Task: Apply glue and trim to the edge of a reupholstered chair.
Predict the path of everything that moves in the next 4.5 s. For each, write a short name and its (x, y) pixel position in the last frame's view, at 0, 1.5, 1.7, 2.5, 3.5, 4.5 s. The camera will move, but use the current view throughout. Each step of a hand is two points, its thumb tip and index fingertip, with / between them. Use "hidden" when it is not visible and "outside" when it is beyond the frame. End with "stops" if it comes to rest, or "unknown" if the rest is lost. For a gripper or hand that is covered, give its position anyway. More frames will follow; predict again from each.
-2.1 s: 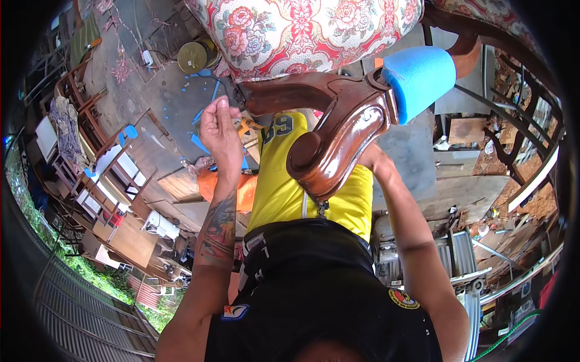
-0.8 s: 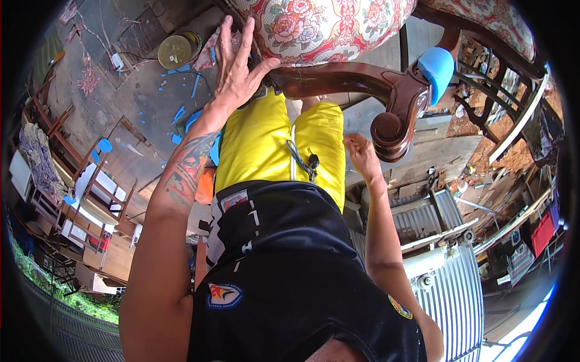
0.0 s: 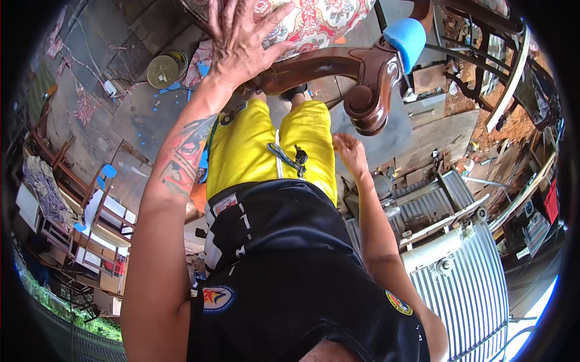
floral fabric trim cord: hidden outside outside outside (293, 47) (293, 47)
left hand: (290, 45)/(285, 0) outside outside unknown
right hand: (335, 137)/(333, 136) (339, 158)/(334, 159) (342, 164)/(336, 165) (342, 172)/(339, 172) (392, 135)/(392, 136) (162, 62)/(172, 55)

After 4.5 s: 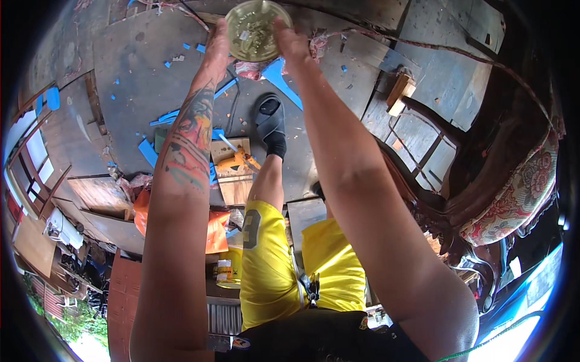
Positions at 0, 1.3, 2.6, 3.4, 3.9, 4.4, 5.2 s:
floral fabric trim cord: (444, 48) (444, 48) (444, 48) (444, 48) (444, 48) (444, 48) (464, 228)
round metal can with yellow label: (257, 31) (330, 186) hidden hidden hidden hidden hidden
left hand: (219, 21)/(227, 23) (328, 189)/(322, 180) (381, 169)/(375, 163) (379, 226)/(390, 205) (324, 249)/(341, 224) (298, 222)/(309, 202) (453, 233)/(463, 211)
right hand: (276, 18)/(282, 21) (349, 179)/(347, 178) (341, 167)/(336, 151) (349, 181)/(348, 168) (356, 186)/(356, 173) (390, 207)/(390, 199) (457, 223)/(458, 224)

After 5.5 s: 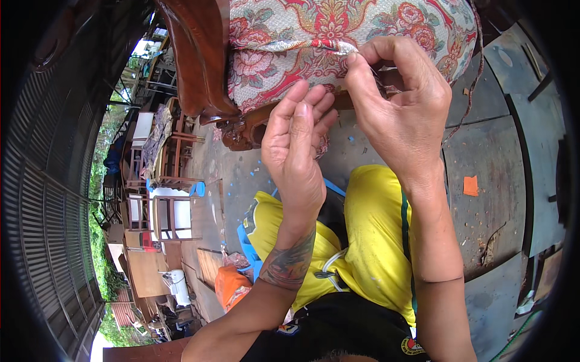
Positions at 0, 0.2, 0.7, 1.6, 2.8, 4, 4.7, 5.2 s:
floral fabric trim cord: (333, 46) (314, 80) (254, 70) (261, 51) (330, 147) (354, 152) (319, 103) (279, 167)
left hand: (299, 102)/(300, 79) (271, 101)/(281, 80) (261, 89)/(267, 75) (159, 56)/(196, 45) (147, 81)/(189, 58) (215, 54)/(210, 41) (232, 59)/(221, 47) (228, 91)/(220, 68)
right hand: (358, 61)/(367, 61) (338, 98)/(348, 94) (262, 51)/(280, 63) (272, 49)/(272, 40) (240, 114)/(236, 89) (248, 103)/(243, 73) (288, 123)/(285, 108) (253, 138)/(254, 114)

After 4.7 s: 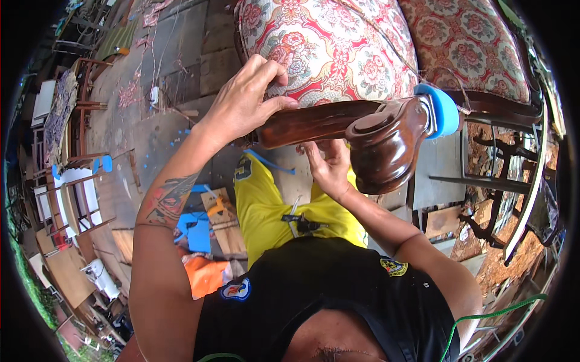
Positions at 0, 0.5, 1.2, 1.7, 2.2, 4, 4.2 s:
floral fabric trim cord: (281, 105) (248, 162) (216, 158) (308, 146) (318, 157) (339, 134) (339, 134)
left hand: (292, 104)/(278, 83) (271, 119)/(266, 97) (252, 126)/(246, 100) (255, 98)/(256, 79) (251, 77)/(253, 52) (220, 221)/(209, 216) (216, 216)/(210, 204)
right hand: (303, 146)/(304, 138) (299, 162)/(299, 148) (306, 152)/(306, 136) (299, 148)/(307, 136) (315, 147)/(318, 132) unknown

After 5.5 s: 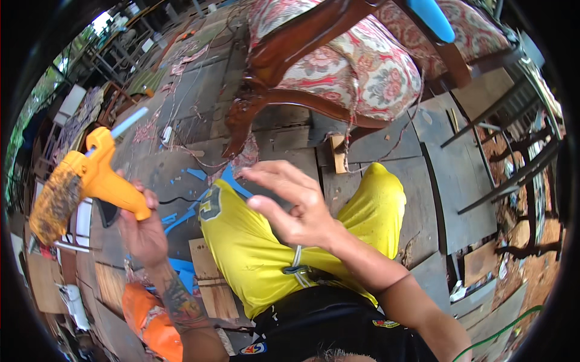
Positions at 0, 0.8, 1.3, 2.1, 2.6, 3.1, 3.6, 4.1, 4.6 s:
orange hot glue gun: (82, 186) (371, 160) (355, 127) (317, 116) (314, 108) stops
left hand: (120, 212)/(123, 175) (322, 193)/(331, 187) (284, 121)/(285, 115) (299, 99)/(296, 104) (293, 92)/(288, 105) (291, 91)/(288, 101) (294, 89)/(289, 100) (293, 89)/(287, 99) (288, 92)/(282, 100)
right hand: (256, 204)/(252, 172) (356, 198)/(334, 167) (312, 156)/(324, 137) (278, 153)/(298, 132) (282, 132)/(291, 118) (275, 134)/(290, 122) (273, 134)/(287, 119) (273, 133)/(288, 120) (271, 138)/(286, 124)

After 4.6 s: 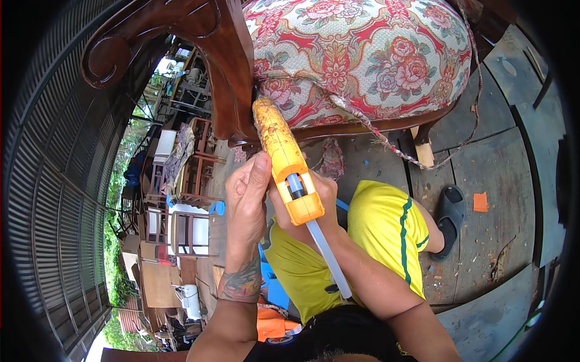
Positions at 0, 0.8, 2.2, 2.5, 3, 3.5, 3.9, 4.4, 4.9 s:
orange hot glue gun: (285, 160) (285, 164) (285, 167) (285, 167) (286, 171) (288, 171) (291, 172) (298, 171) (302, 170)
left hand: (253, 156)/(279, 144) (257, 161)/(281, 149) (257, 163)/(285, 148) (258, 164)/(285, 149) (259, 166)/(285, 153) (259, 168)/(286, 157) (261, 171)/(289, 159) (269, 173)/(298, 166) (272, 173)/(303, 169)
right hand: (271, 192)/(281, 175) (273, 197)/(283, 181) (272, 203)/(282, 182) (273, 203)/(282, 183) (273, 206)/(284, 187) (275, 206)/(284, 190) (280, 204)/(283, 192) (285, 204)/(286, 187) (289, 201)/(289, 191)

